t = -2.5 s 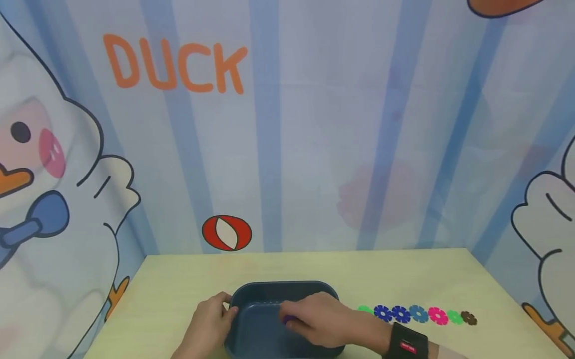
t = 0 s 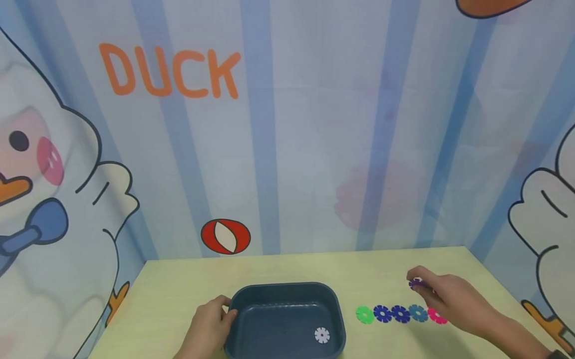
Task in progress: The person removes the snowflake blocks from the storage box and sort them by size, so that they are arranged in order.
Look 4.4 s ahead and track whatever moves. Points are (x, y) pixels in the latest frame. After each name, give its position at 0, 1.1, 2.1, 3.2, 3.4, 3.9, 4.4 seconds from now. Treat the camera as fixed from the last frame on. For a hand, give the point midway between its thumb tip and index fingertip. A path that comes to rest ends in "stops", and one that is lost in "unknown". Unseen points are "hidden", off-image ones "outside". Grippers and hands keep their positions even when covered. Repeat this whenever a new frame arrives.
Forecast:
purple snowflake block: (416, 282) (465, 286) (481, 315) stops
right hand: (399, 279) (444, 277) (460, 301) (456, 295) (435, 285) (369, 284) (343, 285)

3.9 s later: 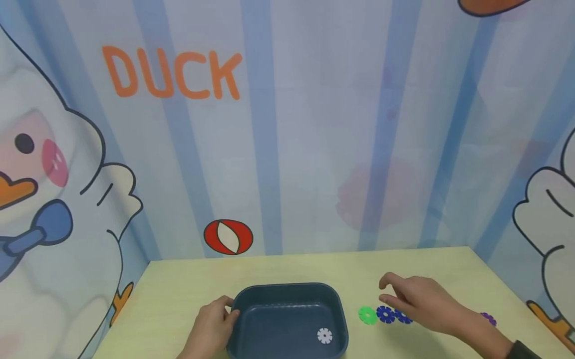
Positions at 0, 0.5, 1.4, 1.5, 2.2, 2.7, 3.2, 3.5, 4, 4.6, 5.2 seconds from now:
white snowflake block: (324, 336) (324, 336) (324, 336) (324, 336) (324, 336) (322, 336) (318, 331) (315, 327) (311, 322) (328, 309) (353, 303)
right hand: (372, 284) (346, 285) (320, 302) (317, 304) (309, 325) (318, 321) (315, 319) (309, 318) (308, 313) (322, 303) (344, 298)

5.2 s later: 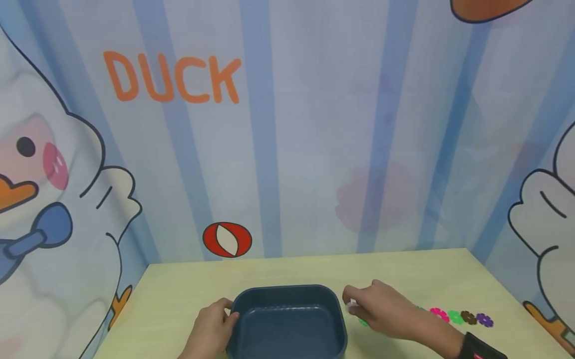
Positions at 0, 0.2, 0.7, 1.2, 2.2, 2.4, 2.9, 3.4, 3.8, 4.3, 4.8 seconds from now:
white snowflake block: (351, 304) (361, 304) (383, 302) (399, 301) (422, 300) (431, 300) (449, 300) (464, 296) (481, 296) (492, 305) (498, 315)
right hand: (342, 299) (351, 298) (371, 295) (383, 293) (405, 295) (414, 296) (430, 296) (444, 292) (459, 290) (469, 295) (477, 303)

